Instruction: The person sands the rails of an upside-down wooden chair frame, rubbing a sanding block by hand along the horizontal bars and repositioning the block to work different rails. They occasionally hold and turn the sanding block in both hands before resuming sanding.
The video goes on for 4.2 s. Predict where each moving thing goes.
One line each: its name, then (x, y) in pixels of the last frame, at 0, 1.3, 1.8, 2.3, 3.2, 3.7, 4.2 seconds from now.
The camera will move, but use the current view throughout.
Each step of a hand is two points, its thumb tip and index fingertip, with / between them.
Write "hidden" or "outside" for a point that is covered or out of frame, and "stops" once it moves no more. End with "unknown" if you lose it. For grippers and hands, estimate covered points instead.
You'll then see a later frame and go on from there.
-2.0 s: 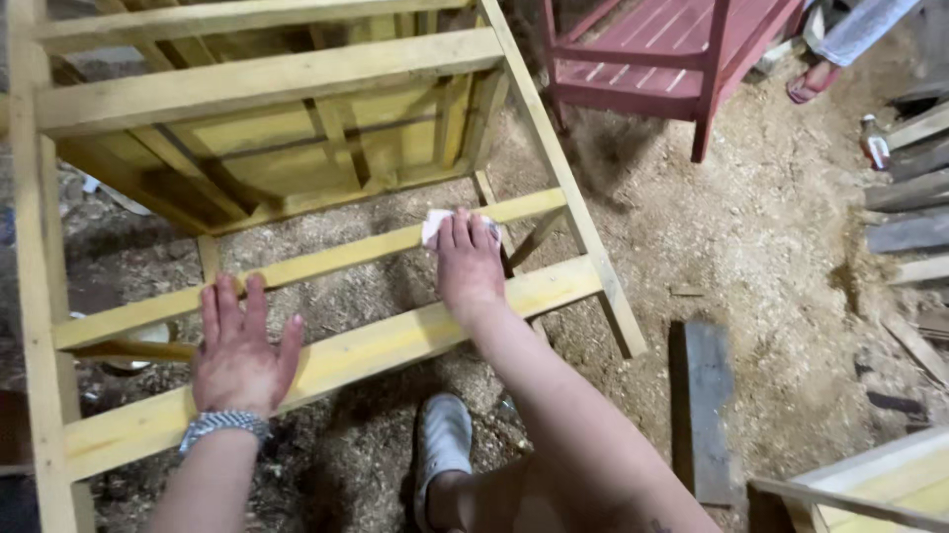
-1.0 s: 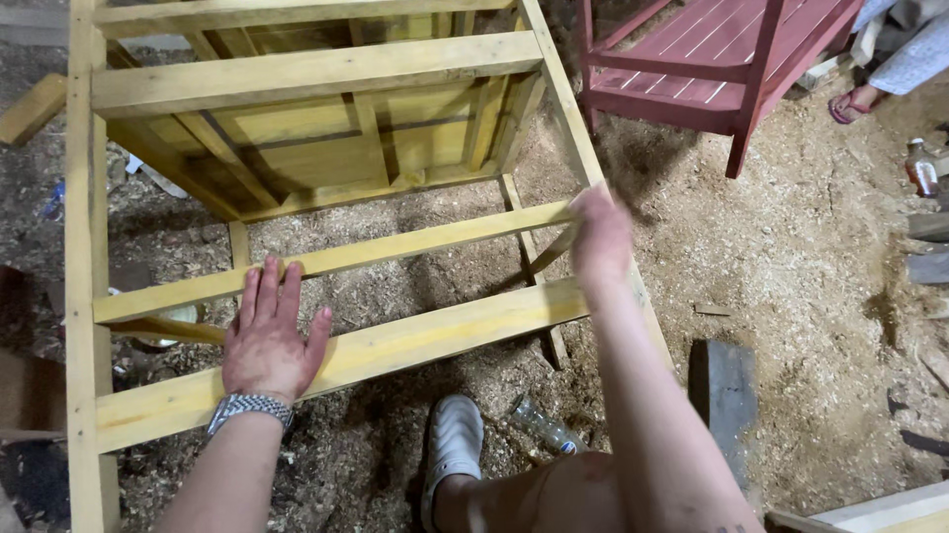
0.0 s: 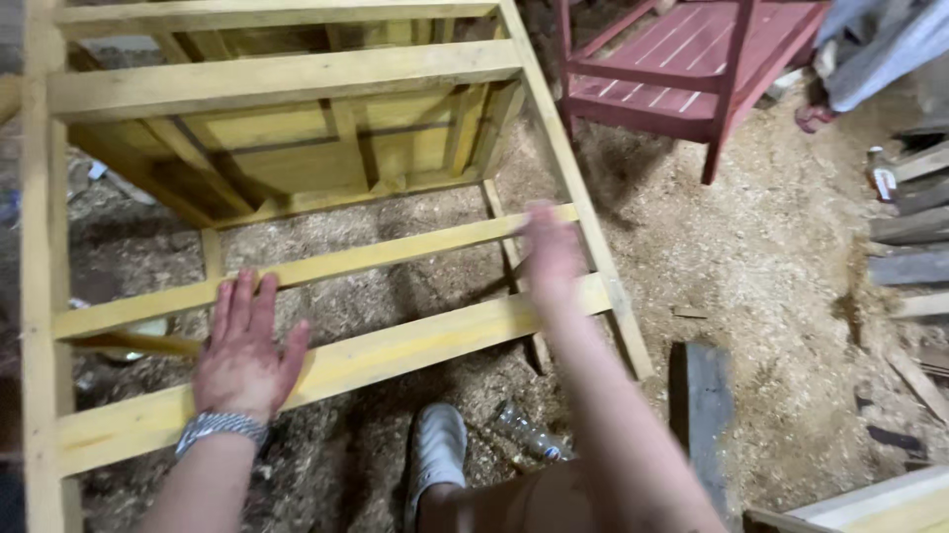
worn reddish-and-white sanding block: (540, 219) (481, 229) (491, 232) (517, 227) (540, 223) (522, 220) (507, 228)
left hand: (306, 319)/(266, 270) (324, 314)/(277, 264) stops
right hand: (530, 247)/(526, 210) (461, 257)/(454, 212) (484, 250)/(480, 225) (519, 243)/(508, 207) (529, 228)/(536, 218) (531, 245)/(514, 201) (501, 257)/(485, 212)

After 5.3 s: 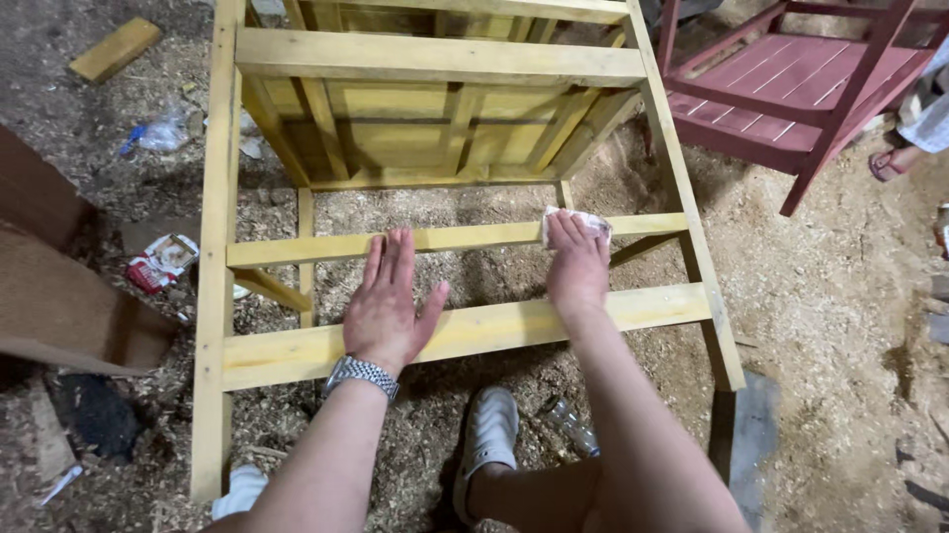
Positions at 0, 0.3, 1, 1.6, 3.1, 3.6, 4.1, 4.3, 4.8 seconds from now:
worn reddish-and-white sanding block: (575, 228) (463, 229) (625, 228) (639, 229) (533, 249) (466, 265) (363, 241) (375, 233) (375, 236)
left hand: (445, 280)/(401, 230) (439, 280)/(397, 228) (436, 281)/(393, 234) (434, 282)/(393, 238) (438, 277)/(400, 233) (448, 262)/(449, 259) (393, 271)/(383, 235) (402, 263)/(396, 228) (399, 274)/(383, 216)
right hand: (555, 238)/(555, 218) (471, 264)/(456, 225) (607, 243)/(593, 231) (619, 224)/(621, 216) (548, 262)/(535, 238) (492, 252)/(488, 230) (515, 260)/(522, 227) (510, 265)/(522, 220) (509, 267)/(517, 225)

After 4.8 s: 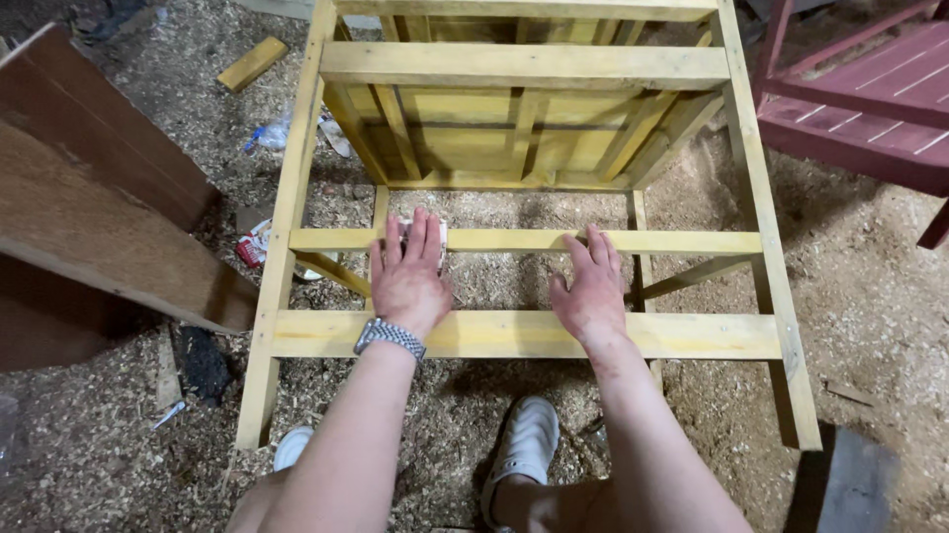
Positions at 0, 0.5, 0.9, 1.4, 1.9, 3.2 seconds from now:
worn reddish-and-white sanding block: (420, 235) (419, 236) (404, 232) (418, 235) (447, 239) (320, 228)
left hand: (439, 274)/(430, 216) (404, 225)/(424, 213) (413, 254)/(395, 208) (438, 253)/(422, 219) (444, 256)/(436, 224) (339, 259)/(342, 222)
right hand: (556, 279)/(569, 235) (554, 276)/(565, 236) (543, 275)/(556, 238) (534, 274)/(542, 235) (528, 276)/(536, 237) (518, 278)/(521, 237)

